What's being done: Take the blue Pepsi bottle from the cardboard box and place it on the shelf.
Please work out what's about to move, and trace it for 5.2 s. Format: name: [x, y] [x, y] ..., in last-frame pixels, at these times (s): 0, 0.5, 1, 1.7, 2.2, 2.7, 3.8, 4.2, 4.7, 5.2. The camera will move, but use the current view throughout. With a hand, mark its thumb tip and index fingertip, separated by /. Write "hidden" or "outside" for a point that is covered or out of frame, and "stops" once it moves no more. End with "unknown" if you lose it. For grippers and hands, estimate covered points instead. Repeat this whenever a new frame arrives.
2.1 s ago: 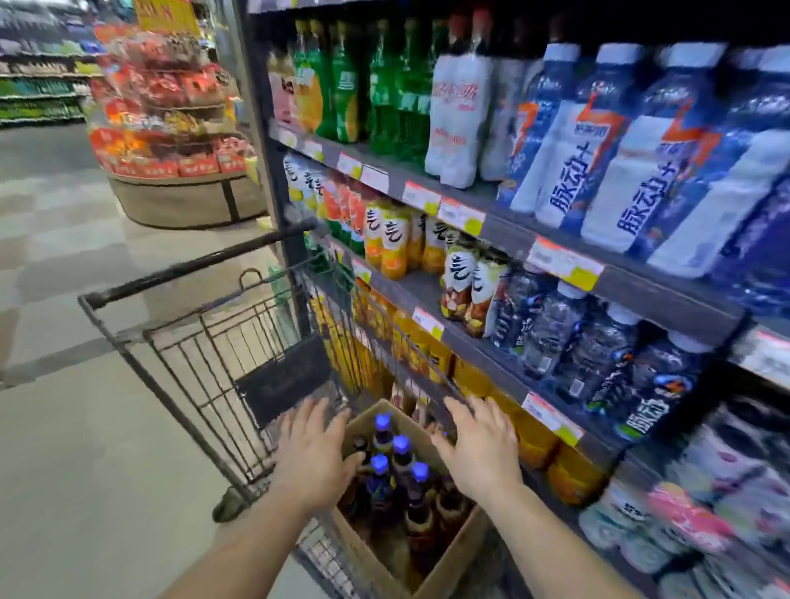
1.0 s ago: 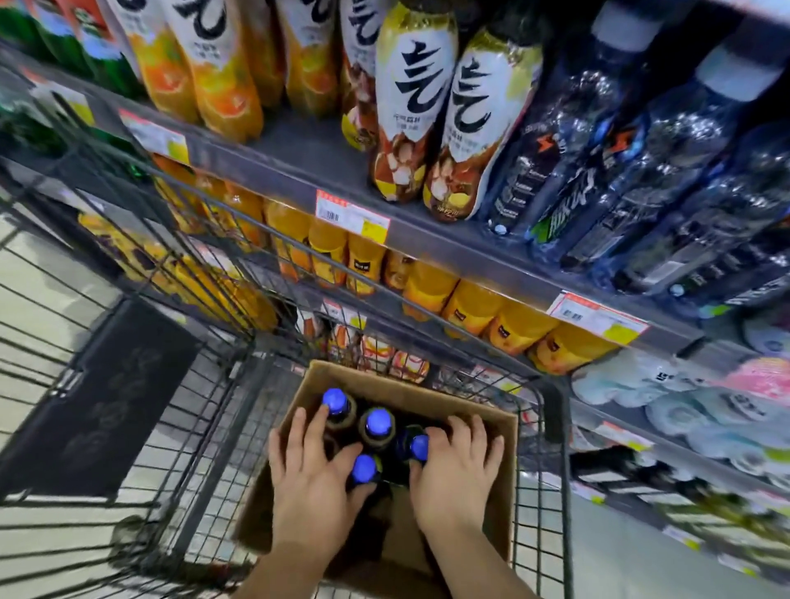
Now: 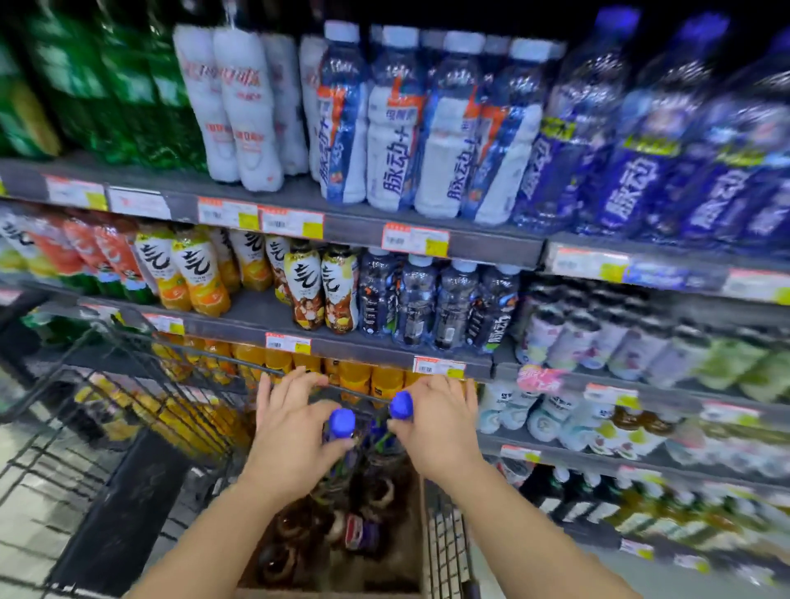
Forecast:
blue Pepsi bottle with bamboo label: [338, 459] [645, 532] outside outside outside outside outside outside outside outside
blue Pepsi bottle with bamboo label: [390, 438] [733, 546] outside outside outside outside outside outside outside outside
left hand: [347, 450]/[335, 423] [691, 498]/[663, 479] outside outside outside outside outside outside outside outside
right hand: [389, 412]/[400, 388] [755, 508]/[755, 489] outside outside outside outside outside outside outside outside

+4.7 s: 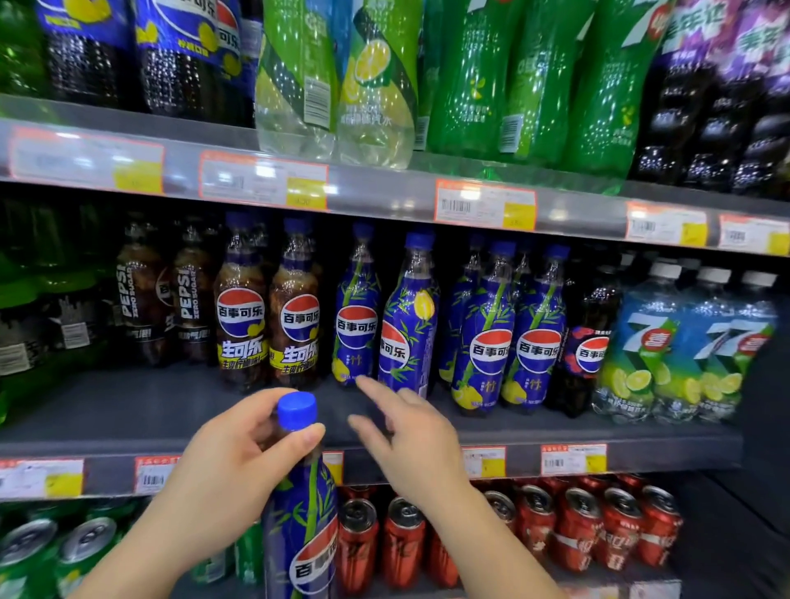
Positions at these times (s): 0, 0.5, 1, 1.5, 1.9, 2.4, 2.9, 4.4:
blue Pepsi bottle with bamboo label: [302, 509] [300, 501] [329, 353] [340, 330] [337, 330] [358, 332] stops
blue Pepsi bottle with bamboo label: [407, 324] [436, 331] [423, 331] stops
left hand: [323, 437]/[325, 405] [333, 411]/[318, 379] [324, 255]/[325, 239] [333, 250]/[333, 236] [359, 377]/[319, 294] [360, 381]/[348, 332] [375, 403]/[345, 370] [290, 395]/[262, 350]
right hand: [355, 412]/[363, 372] [400, 408]/[408, 363] [401, 422]/[406, 376] [357, 420]/[400, 342] [322, 403]/[362, 354] [379, 404]/[394, 361] [412, 410]/[414, 389] [313, 401]/[332, 380]

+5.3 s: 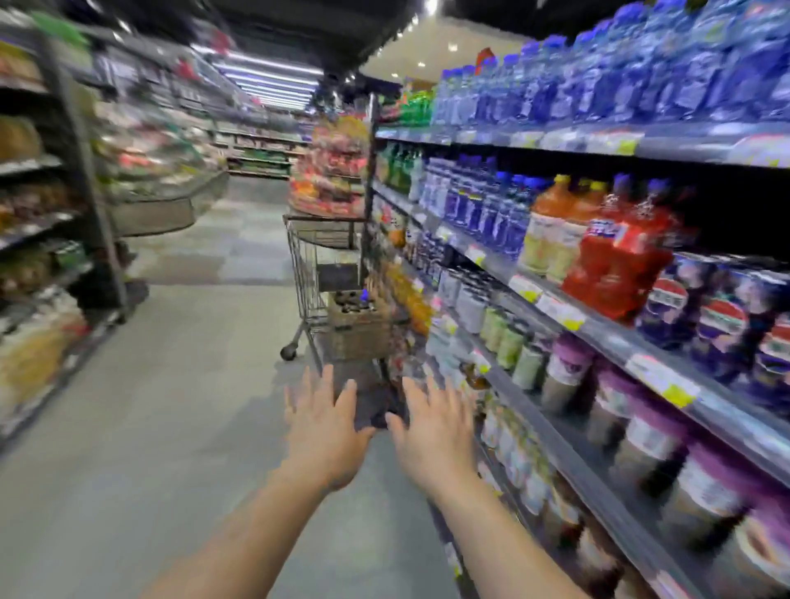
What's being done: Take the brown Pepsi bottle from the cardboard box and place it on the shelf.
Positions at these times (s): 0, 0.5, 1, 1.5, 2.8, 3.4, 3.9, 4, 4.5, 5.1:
brown Pepsi bottle with black cap: hidden hidden hidden hidden hidden [348, 293] [345, 293] [345, 293] [349, 282] [367, 264]
brown Pepsi bottle with black cap: hidden hidden hidden hidden [368, 314] [368, 314] [368, 311] [368, 311] [365, 287] [370, 269]
left hand: [376, 416]/[353, 368] [292, 293]/[275, 273] [312, 257]/[307, 245] [353, 263]/[351, 255] [341, 300]/[349, 295] [349, 286]/[358, 293] [348, 294]/[353, 293] [347, 295]/[353, 293] [351, 282]/[357, 282] [376, 263]/[378, 262]
right hand: [387, 413]/[405, 373] [301, 286]/[306, 266] [319, 255]/[329, 247] [363, 265]/[374, 261] [345, 310]/[351, 311] [347, 297]/[354, 296] [365, 308]/[375, 309] [366, 307]/[375, 308] [366, 283]/[373, 284] [376, 262]/[380, 265]

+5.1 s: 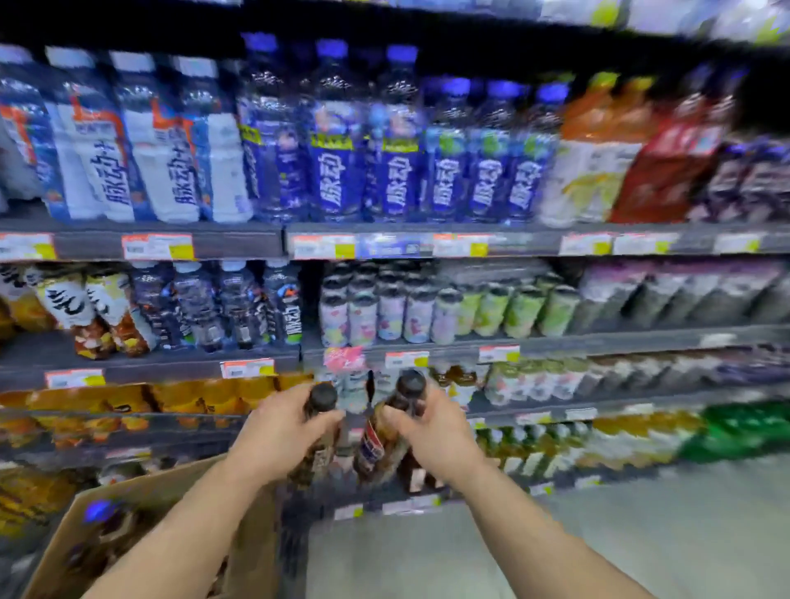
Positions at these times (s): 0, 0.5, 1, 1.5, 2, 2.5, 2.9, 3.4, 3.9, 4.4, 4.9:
brown Pepsi bottle with black cap: [316, 438] outside outside outside outside outside outside outside outside outside outside
brown Pepsi bottle with black cap: [385, 432] outside outside outside outside outside outside outside outside outside outside
left hand: [343, 411]/[330, 406] outside outside outside outside outside outside outside outside outside outside
right hand: [378, 409]/[392, 401] outside outside outside outside outside outside outside outside outside outside

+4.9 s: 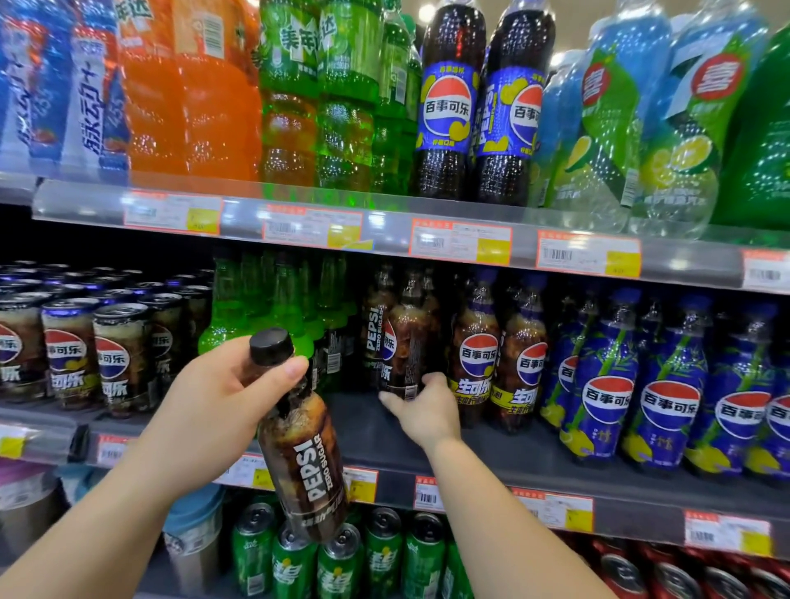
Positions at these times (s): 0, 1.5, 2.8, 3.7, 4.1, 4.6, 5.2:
brown Pepsi bottle with black cap: [299, 445] [355, 352] [374, 343] hidden hidden hidden hidden
left hand: [302, 360]/[298, 375] [369, 372]/[319, 259] [325, 469]/[305, 414] outside unknown
right hand: [383, 393]/[421, 381] [339, 419]/[368, 358] [324, 427]/[352, 389] outside outside unknown

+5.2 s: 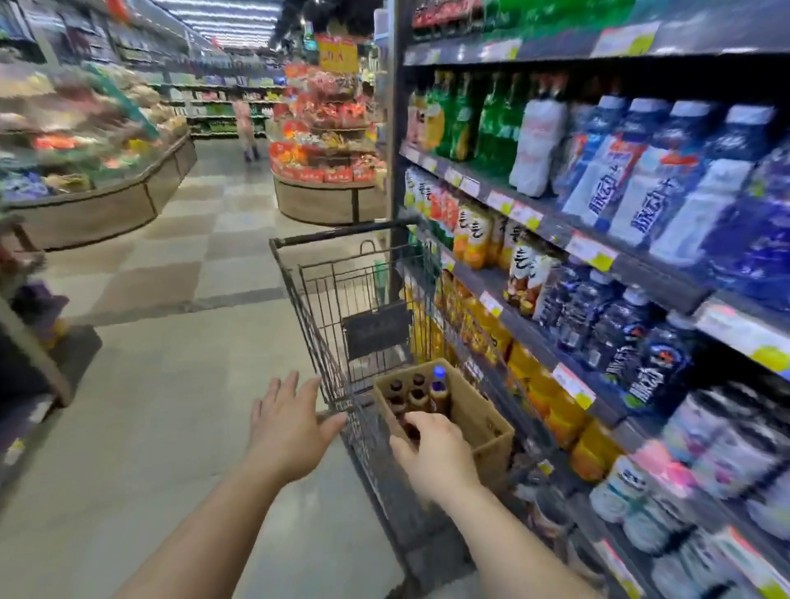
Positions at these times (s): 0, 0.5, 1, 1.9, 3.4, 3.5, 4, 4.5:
brown Pepsi bottle with black cap: [396, 401] [396, 401] [393, 398] [409, 386] hidden hidden hidden hidden
left hand: [343, 405]/[316, 367] [395, 349]/[384, 328] [399, 380]/[402, 366] [410, 366]/[420, 370] unknown
right hand: [393, 431]/[405, 413] [427, 363]/[438, 352] [406, 378]/[423, 372] [425, 370]/[438, 369] unknown

